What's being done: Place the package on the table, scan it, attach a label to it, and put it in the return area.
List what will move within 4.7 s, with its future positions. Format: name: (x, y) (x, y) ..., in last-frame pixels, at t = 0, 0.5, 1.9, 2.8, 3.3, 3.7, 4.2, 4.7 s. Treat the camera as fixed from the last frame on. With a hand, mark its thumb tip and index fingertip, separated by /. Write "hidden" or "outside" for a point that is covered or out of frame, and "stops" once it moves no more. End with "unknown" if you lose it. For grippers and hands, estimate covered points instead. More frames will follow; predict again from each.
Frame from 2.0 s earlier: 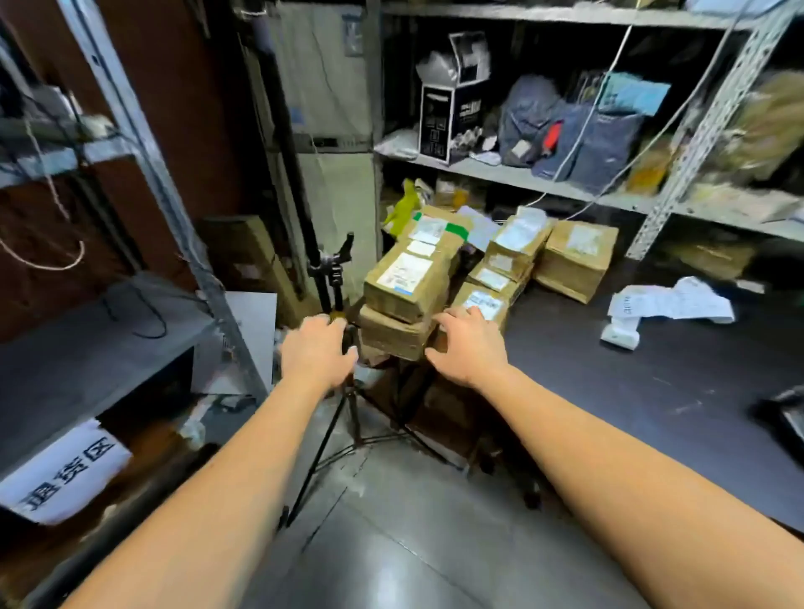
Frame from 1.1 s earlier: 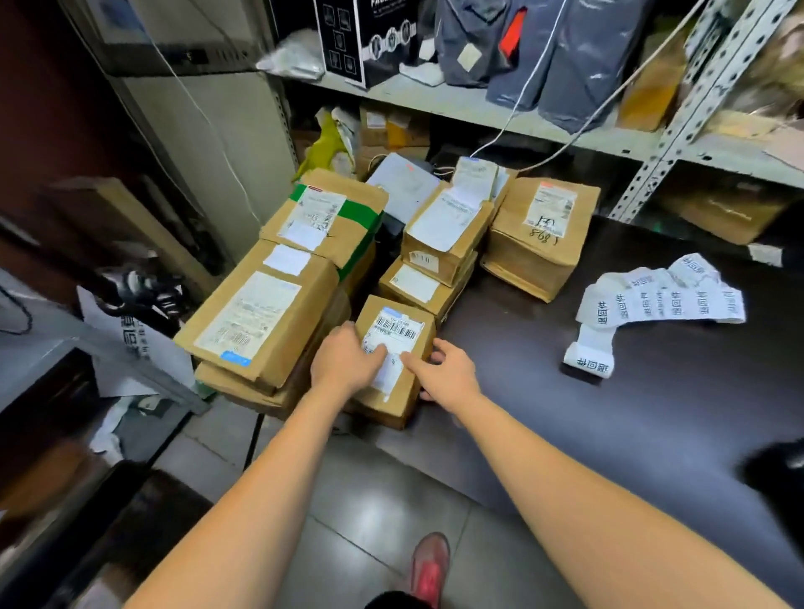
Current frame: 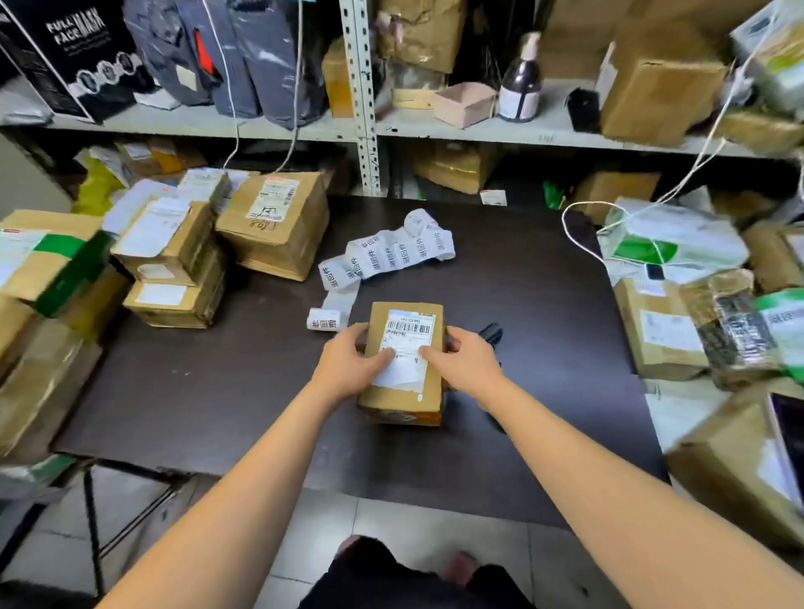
small cardboard box with blue-marked shipping label: (404, 360) (420, 366) (431, 336) (426, 330) stops
black barcode scanner: (491, 339) (484, 349) (487, 308) (495, 345) (491, 335) (486, 323) stops
roll of white labels with loose strip: (371, 259) (371, 259) (371, 259) (371, 259) (356, 274) (352, 276) (348, 277) (355, 269)
left hand: (392, 353)/(378, 330) (425, 361)/(391, 335) (444, 331)/(399, 321) (325, 313)/(305, 306) (330, 316)/(338, 294) (322, 310)/(329, 275) (333, 307)/(327, 263) (346, 303)/(344, 281)
right hand: (421, 348)/(425, 337) (478, 359)/(492, 353) (470, 302)/(478, 320) (489, 373)/(506, 364) (462, 316)/(463, 304) (346, 303)/(352, 295) (351, 318)/(356, 301) (357, 302)/(361, 282)

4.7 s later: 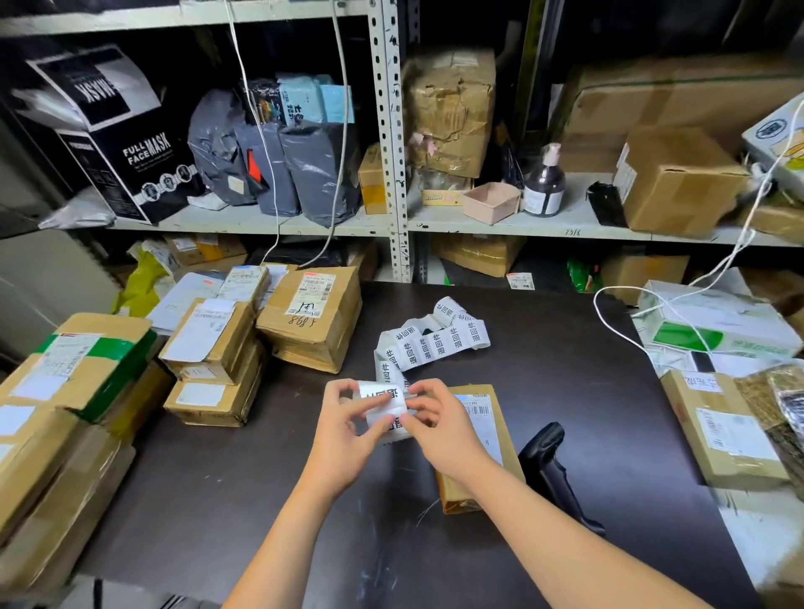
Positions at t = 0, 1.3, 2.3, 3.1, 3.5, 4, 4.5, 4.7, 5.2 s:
small cardboard box with blue-marked shipping label: (480, 438) (480, 438) (480, 438) (480, 438) (473, 441) (402, 419) (106, 601) outside outside
roll of white labels with loose strip: (394, 370) (389, 378) (414, 348) stops
white return sticker: hidden (339, 392) (473, 451) (475, 459) (473, 453) (401, 434) outside outside outside
left hand: (391, 417)/(389, 393) (323, 386)/(327, 383) (457, 444)/(461, 440) (458, 459)/(446, 442) (451, 452)/(451, 430) (377, 436)/(360, 409) outside/(57, 601) outside outside
right hand: (402, 415)/(406, 394) (396, 423)/(399, 411) (482, 452)/(496, 448) (497, 452)/(500, 445) (502, 440)/(496, 432) (434, 419)/(427, 405) (160, 572)/(175, 538) outside outside

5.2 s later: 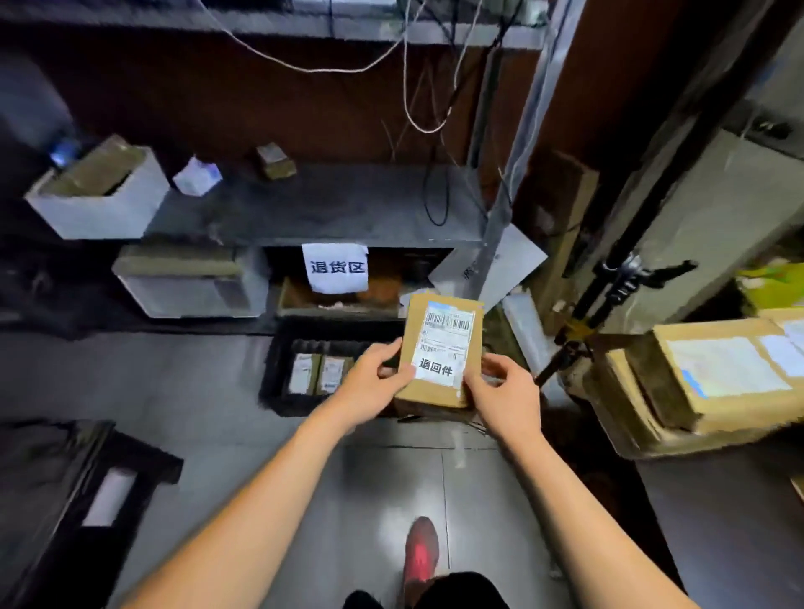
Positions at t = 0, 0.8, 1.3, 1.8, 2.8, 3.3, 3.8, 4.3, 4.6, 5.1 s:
small cardboard box with blue-marked shipping label: (441, 353) (352, 319) (366, 357) (370, 369) (370, 377) (370, 377) hidden hidden hidden hidden
white return sticker: (436, 368) (353, 338) (366, 370) (370, 381) hidden hidden hidden hidden hidden hidden
left hand: (412, 367)/(402, 339) (339, 346)/(333, 329) (359, 377)/(353, 364) (365, 387)/(359, 376) (383, 276)/(390, 252) (563, 339)/(587, 294) outside outside outside outside
right hand: (465, 363)/(475, 357) (367, 340)/(374, 327) (376, 370)/(379, 363) (379, 383)/(385, 376) (419, 296)/(443, 283) (625, 408)/(682, 392) outside outside outside outside

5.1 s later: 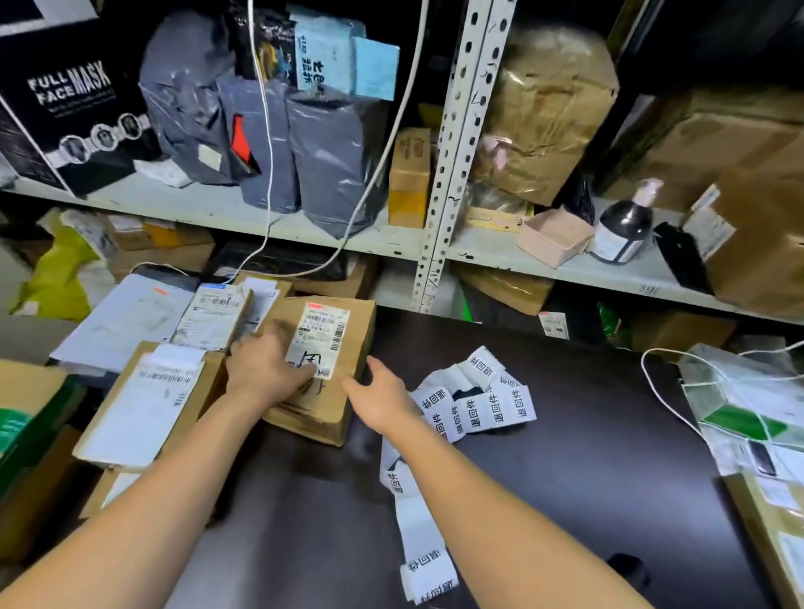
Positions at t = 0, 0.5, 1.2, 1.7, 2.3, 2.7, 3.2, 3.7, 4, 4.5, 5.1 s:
black barcode scanner: (628, 571) (628, 571) (628, 571) (628, 571) (611, 579) (591, 562) (499, 575) (529, 582) (536, 595) outside outside
larger cardboard box with handwritten numbers: (317, 364) (333, 388) outside outside outside outside outside outside outside outside outside
left hand: (316, 370)/(277, 337) (336, 402)/(296, 343) outside/(285, 573) outside outside outside outside outside/(295, 608) outside/(295, 606) outside/(299, 607) outside
right hand: (343, 375)/(360, 360) (353, 407)/(347, 390) outside outside outside outside outside outside outside outside outside

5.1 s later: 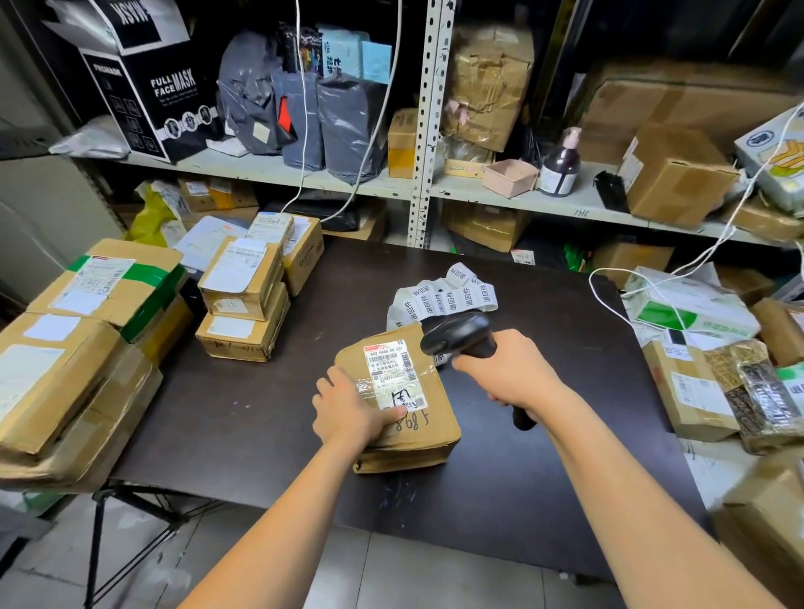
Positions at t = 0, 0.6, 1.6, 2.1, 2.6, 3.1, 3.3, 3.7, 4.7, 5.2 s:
black barcode scanner: (472, 347) (480, 370) (534, 298) stops
roll of white labels with loose strip: (433, 301) (433, 301) (433, 301) (438, 308) (456, 290) (454, 289) (449, 292) (450, 286) (464, 301) (439, 303)
larger cardboard box with handwritten numbers: (396, 398) (396, 396) (397, 384) stops
left hand: (408, 412)/(343, 378) (408, 410)/(345, 375) (410, 393)/(358, 350) (387, 340)/(374, 322) (461, 301)/(451, 295) (446, 308)/(444, 289) (448, 314)/(451, 283) (450, 307)/(450, 306) (419, 262)/(426, 258) (422, 283)/(432, 270)
right hand: (457, 360)/(478, 375) (483, 400)/(485, 382) (479, 354)/(502, 330) (455, 343)/(455, 330) (471, 315)/(471, 300) (461, 309)/(479, 301) (461, 307)/(477, 299) (451, 307)/(466, 289) (502, 315)/(502, 308) (442, 282)/(446, 268)

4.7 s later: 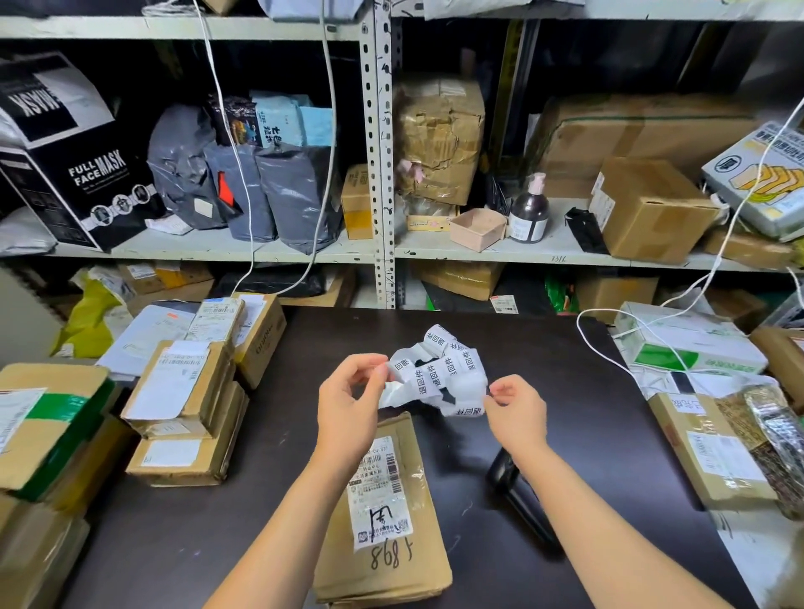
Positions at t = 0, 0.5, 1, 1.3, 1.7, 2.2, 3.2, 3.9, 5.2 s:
roll of white labels with loose strip: (445, 379) (417, 386) (417, 386) (417, 386) (417, 386) (417, 386) (417, 386) (417, 386) hidden
larger cardboard box with handwritten numbers: (381, 512) (381, 512) (381, 512) (381, 512) (381, 512) (381, 512) (381, 512) (368, 527) hidden
white return sticker: (389, 392) (405, 389) (378, 436) (371, 485) (375, 515) (378, 513) (378, 513) (367, 522) hidden
left hand: (382, 368)/(390, 362) (388, 398)/(397, 380) (368, 434)/(372, 415) (355, 479)/(360, 472) (354, 506)/(367, 503) (369, 512)/(371, 491) (368, 513)/(374, 493) (333, 543)/(333, 518) unknown
right hand: (490, 401)/(488, 393) (413, 389)/(415, 367) (391, 429)/(395, 426) (383, 473)/(388, 485) (390, 496)/(399, 505) (374, 513)/(375, 486) (382, 508)/(378, 495) (399, 514)/(392, 499) outside

